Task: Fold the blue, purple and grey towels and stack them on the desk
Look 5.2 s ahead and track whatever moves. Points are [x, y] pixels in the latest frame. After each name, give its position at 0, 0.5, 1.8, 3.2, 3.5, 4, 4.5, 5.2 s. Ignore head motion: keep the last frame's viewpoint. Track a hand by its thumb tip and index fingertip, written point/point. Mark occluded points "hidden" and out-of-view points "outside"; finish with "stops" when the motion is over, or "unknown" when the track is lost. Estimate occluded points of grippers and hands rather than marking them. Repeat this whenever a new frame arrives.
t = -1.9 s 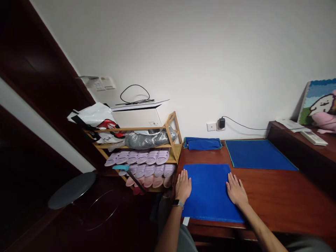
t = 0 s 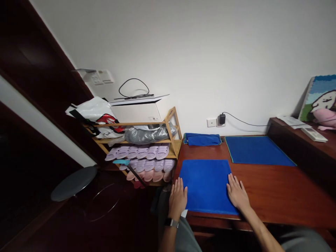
left hand: [184, 188]/[181, 178] [216, 192]/[215, 178] [224, 200]/[222, 185] [195, 181]/[192, 171] [190, 181]/[186, 172] [215, 178]/[213, 167] [193, 173]/[191, 165] [221, 171]/[219, 162]
right hand: [228, 186]/[229, 176] [228, 194]/[229, 183] [231, 204]/[230, 191] [226, 189]/[228, 179] [225, 183]/[227, 174] [225, 178]/[227, 170] [224, 176]/[226, 168] [222, 169]/[223, 162]

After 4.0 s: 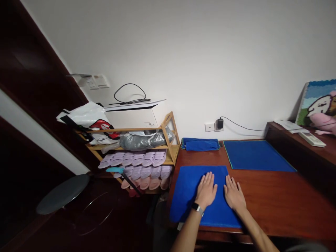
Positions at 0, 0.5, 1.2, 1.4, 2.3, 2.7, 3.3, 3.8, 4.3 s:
blue towel with white tag: [205, 195] [205, 195] [205, 195] [205, 195] [205, 195] [219, 203] [259, 170] [253, 139] [254, 155]
left hand: [214, 186]/[213, 174] [192, 181]/[189, 172] [221, 178]/[218, 169] [202, 175]/[200, 167] [175, 228]/[183, 220] [176, 211]/[182, 208] [227, 136]/[226, 137] [234, 142]/[236, 142] [225, 169]/[228, 167]
right hand: [225, 186]/[226, 177] [224, 183]/[226, 175] [222, 176]/[223, 168] [221, 176]/[223, 168] [245, 246]/[239, 227] [274, 233]/[259, 220] [295, 135]/[292, 136] [289, 141]/[285, 139] [288, 172]/[283, 167]

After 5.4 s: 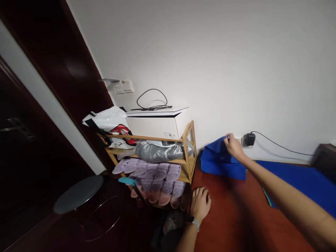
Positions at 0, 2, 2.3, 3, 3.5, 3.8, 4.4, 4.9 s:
blue towel with white tag: [218, 157] outside outside [286, 238] outside outside stops
left hand: [207, 196]/[209, 190] [187, 233]/[184, 214] [192, 179]/[187, 174] [200, 244]/[204, 240] outside [198, 245]/[202, 242] [209, 203]/[206, 192] [212, 203]/[210, 191]

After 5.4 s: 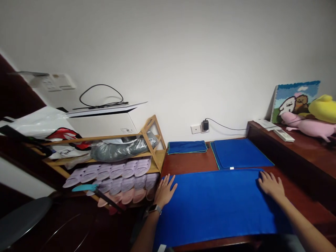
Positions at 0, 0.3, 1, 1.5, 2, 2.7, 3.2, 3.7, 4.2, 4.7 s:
left hand: [176, 184]/[174, 175] [176, 184]/[174, 175] [175, 184]/[174, 175] [176, 184]/[174, 175] [175, 184]/[174, 175] [211, 202]/[212, 190] [163, 210]/[162, 197] [192, 215]/[195, 207] unknown
right hand: [257, 177]/[258, 171] [225, 178]/[223, 170] [257, 173]/[258, 168] [209, 184]/[209, 174] [261, 177]/[260, 170] [215, 197]/[212, 185] [265, 194]/[263, 183] [267, 170]/[264, 168] [262, 168]/[260, 168] [259, 161]/[257, 165]

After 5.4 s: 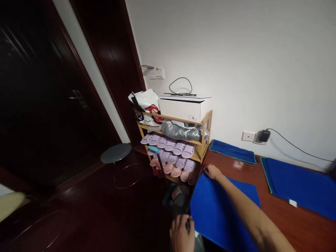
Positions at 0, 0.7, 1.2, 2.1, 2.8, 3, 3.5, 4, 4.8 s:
blue towel with white tag: [223, 212] [222, 208] [232, 211] [273, 235] [295, 247] outside [318, 249] [262, 228] [237, 207]
right hand: [207, 170]/[204, 169] [207, 172]/[204, 171] [245, 170]/[240, 168] outside outside outside unknown

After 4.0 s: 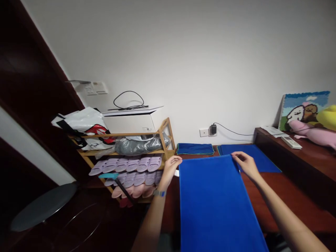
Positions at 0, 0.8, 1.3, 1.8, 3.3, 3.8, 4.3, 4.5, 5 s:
blue towel with white tag: [215, 204] [207, 197] [206, 199] [208, 202] [206, 198] stops
left hand: [182, 159]/[182, 158] [197, 190]/[192, 181] [210, 188]/[209, 178] [207, 185]/[206, 177] [196, 176]/[195, 169] [197, 178]/[194, 170] [191, 176]/[188, 169] [194, 176]/[193, 168] [204, 184]/[201, 175]
right hand: [234, 155]/[232, 155] [209, 183]/[207, 175] [215, 192]/[220, 183] [218, 179]/[220, 172] [217, 176]/[219, 169] [217, 177]/[219, 170] [216, 175]/[218, 168] [219, 177]/[220, 170] [218, 182]/[219, 174]

